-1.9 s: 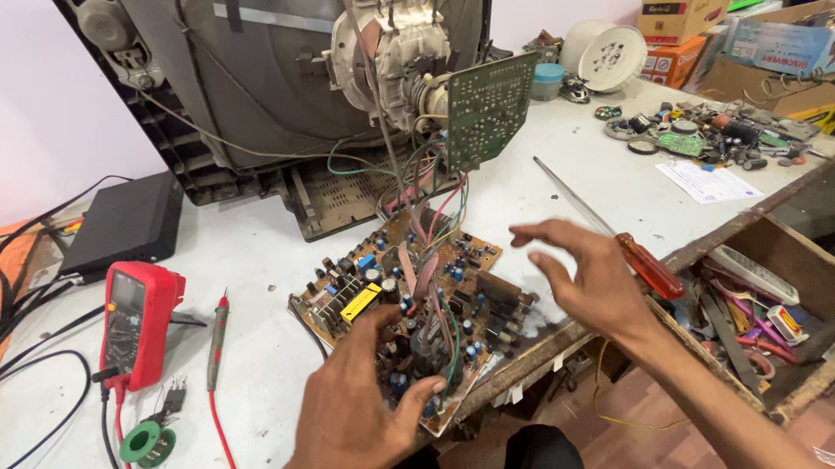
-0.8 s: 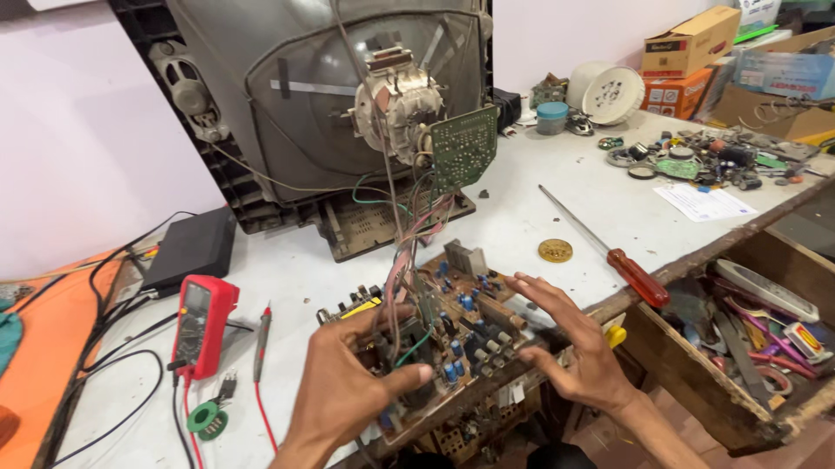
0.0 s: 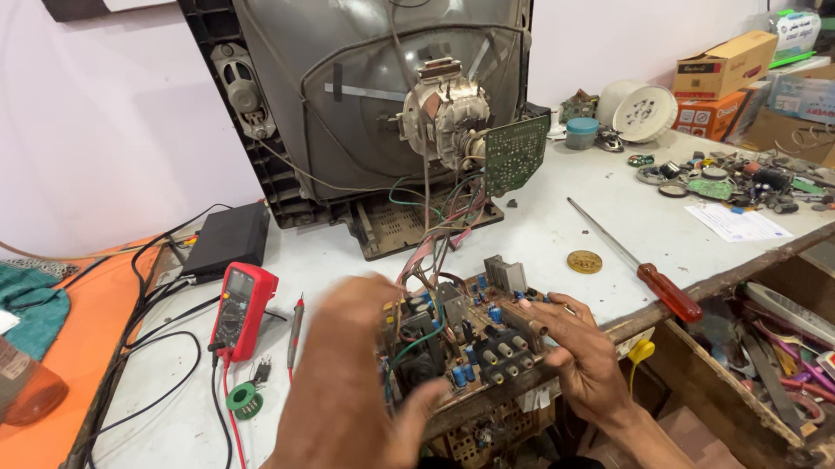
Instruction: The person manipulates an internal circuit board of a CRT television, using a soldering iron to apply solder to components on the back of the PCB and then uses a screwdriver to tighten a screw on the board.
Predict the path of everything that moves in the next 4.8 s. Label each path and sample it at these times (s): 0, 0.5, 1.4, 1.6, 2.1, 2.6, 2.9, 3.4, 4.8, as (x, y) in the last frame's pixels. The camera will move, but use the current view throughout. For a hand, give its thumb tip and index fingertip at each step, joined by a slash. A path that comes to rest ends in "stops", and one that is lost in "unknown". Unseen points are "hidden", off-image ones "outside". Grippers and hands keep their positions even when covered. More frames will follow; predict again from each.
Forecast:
main TV circuit board: (463, 339) (435, 304) (388, 259) (391, 256) (380, 252) (377, 252) (379, 253) (380, 264) (414, 324)
left hand: (443, 386)/(393, 288) (399, 355)/(417, 310) (391, 203)/(369, 215) (396, 189)/(376, 208) (394, 180)/(387, 167) (395, 177)/(391, 181) (394, 178)/(392, 184) (392, 218)/(393, 190) (432, 400)/(415, 341)
right hand: (552, 353)/(527, 303) (520, 298)/(501, 273) (435, 179)/(461, 229) (437, 188)/(449, 220) (426, 228)/(448, 186) (424, 227)/(446, 183) (424, 230)/(446, 185) (434, 238)/(455, 223) (522, 303)/(485, 293)

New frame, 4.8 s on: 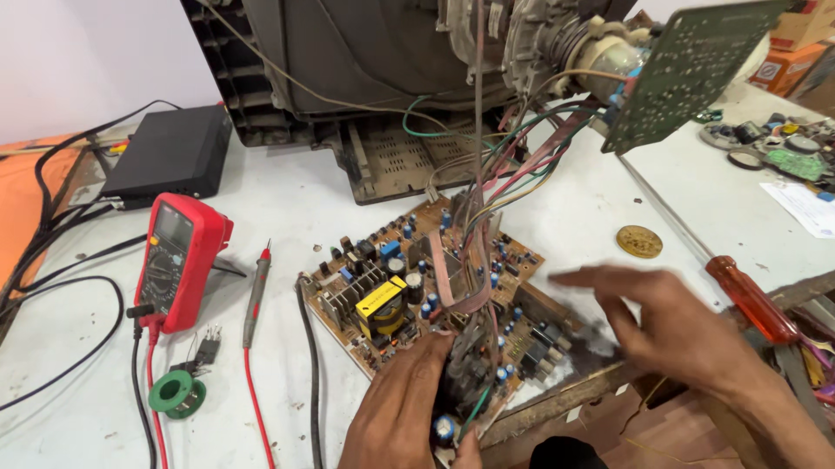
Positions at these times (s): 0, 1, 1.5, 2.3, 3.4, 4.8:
main TV circuit board: (437, 313) (444, 307) (460, 299) (442, 295) stops
left hand: (458, 422)/(439, 338) (503, 401)/(441, 331) (473, 413)/(437, 332) (461, 413)/(428, 308) (460, 412)/(418, 304) (459, 410)/(416, 305)
right hand: (595, 298)/(544, 280) (500, 323)/(485, 299) (512, 321)/(504, 290) (496, 306)/(488, 290) (494, 306)/(484, 287) (494, 304)/(484, 301)

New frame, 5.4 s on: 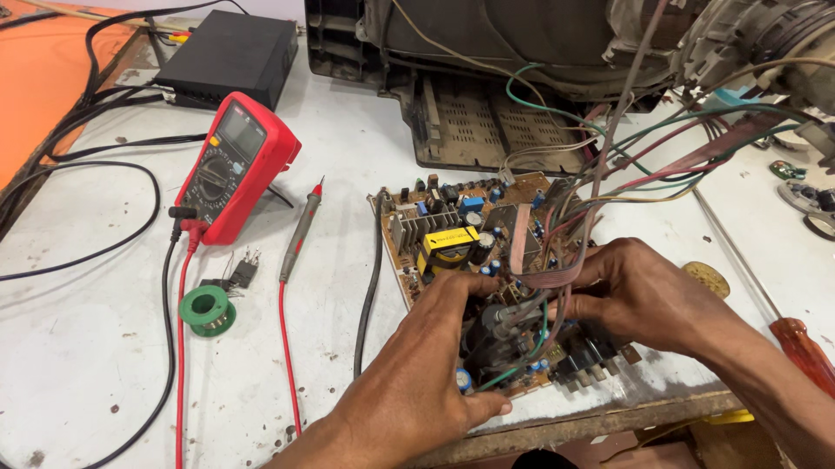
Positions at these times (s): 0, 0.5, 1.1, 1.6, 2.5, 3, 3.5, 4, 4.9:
main TV circuit board: (500, 288) (499, 290) (498, 292) (497, 294) (537, 305) (614, 373) (621, 305) (596, 283) (605, 284)
left hand: (511, 410)/(486, 290) (511, 407)/(489, 292) (511, 406)/(491, 289) (519, 410)/(500, 284) (539, 419)/(503, 302) (583, 413)/(544, 306) outside outside/(598, 96) (772, 129)/(585, 112)
right hand: (551, 312)/(532, 289) (551, 317)/(536, 298) (545, 319)/(524, 296) (548, 326)/(528, 299) (628, 409)/(619, 307) (762, 441)/(734, 313) outside/(780, 148) outside/(744, 84) (813, 79)/(736, 121)

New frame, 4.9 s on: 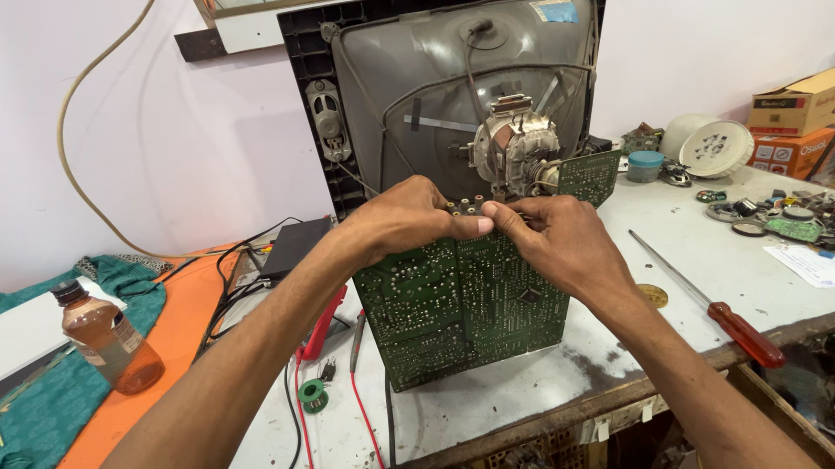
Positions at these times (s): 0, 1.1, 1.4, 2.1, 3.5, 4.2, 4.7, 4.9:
main TV circuit board: (463, 307) (457, 304) (457, 303) (456, 304) (436, 296) (438, 292) (449, 290) (450, 290)
yellow soldering iron: hidden hidden hidden hidden outside outside (724, 253) (728, 252)
left hand: (488, 232)/(428, 245) (484, 224)/(443, 246) (488, 222)/(428, 244) (484, 226)/(432, 248) (433, 243)/(414, 261) (446, 228)/(419, 255) (465, 215)/(426, 244) (467, 217)/(427, 245)
right hand: (490, 214)/(504, 222) (476, 279)/(510, 198) (480, 281)/(509, 199) (482, 280)/(507, 202) outside outside (756, 218)/(752, 242) (760, 218)/(755, 243)

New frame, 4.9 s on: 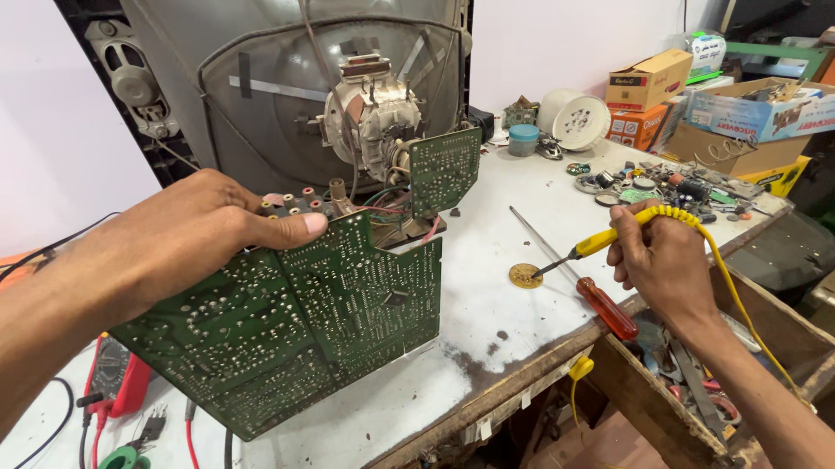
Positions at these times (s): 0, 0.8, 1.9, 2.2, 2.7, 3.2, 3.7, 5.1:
main TV circuit board: (298, 323) (317, 323) stops
yellow soldering iron: (590, 245) (577, 374) (481, 363) (482, 363) (466, 381) (446, 388) (447, 385) (458, 383)
left hand: (311, 231)/(268, 266) (330, 218)/(292, 245) (339, 220)/(276, 261) (341, 220)/(272, 263) (338, 221)/(271, 262) (335, 219)/(282, 259) (332, 223)/(290, 249) (333, 225)/(281, 256)
right hand: (615, 211)/(612, 234) (550, 333)/(539, 350) (539, 355)/(522, 359) (538, 357)/(521, 358) (492, 399)/(482, 389) (486, 415)/(474, 396) (485, 418)/(474, 397) (508, 399)/(490, 381)

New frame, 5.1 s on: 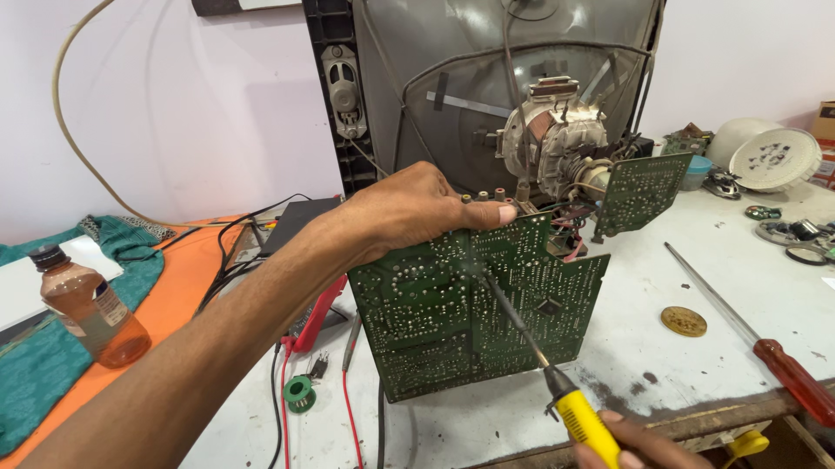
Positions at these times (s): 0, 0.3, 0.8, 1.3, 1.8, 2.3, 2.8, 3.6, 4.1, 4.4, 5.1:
yellow soldering iron: (574, 409) (575, 407) (579, 403) (584, 400) (580, 399) (576, 399) (560, 398) (551, 397) (554, 398) (556, 398) (567, 400)
right hand: (631, 443)/(611, 418) (630, 448)/(608, 422) (634, 424)/(599, 407) (636, 411)/(595, 399) (633, 420)/(597, 403) (624, 432)/(597, 411) (603, 428)/(597, 404) (593, 432)/(578, 415) (588, 434)/(581, 414) (593, 425)/(593, 402) (619, 425)/(597, 406)

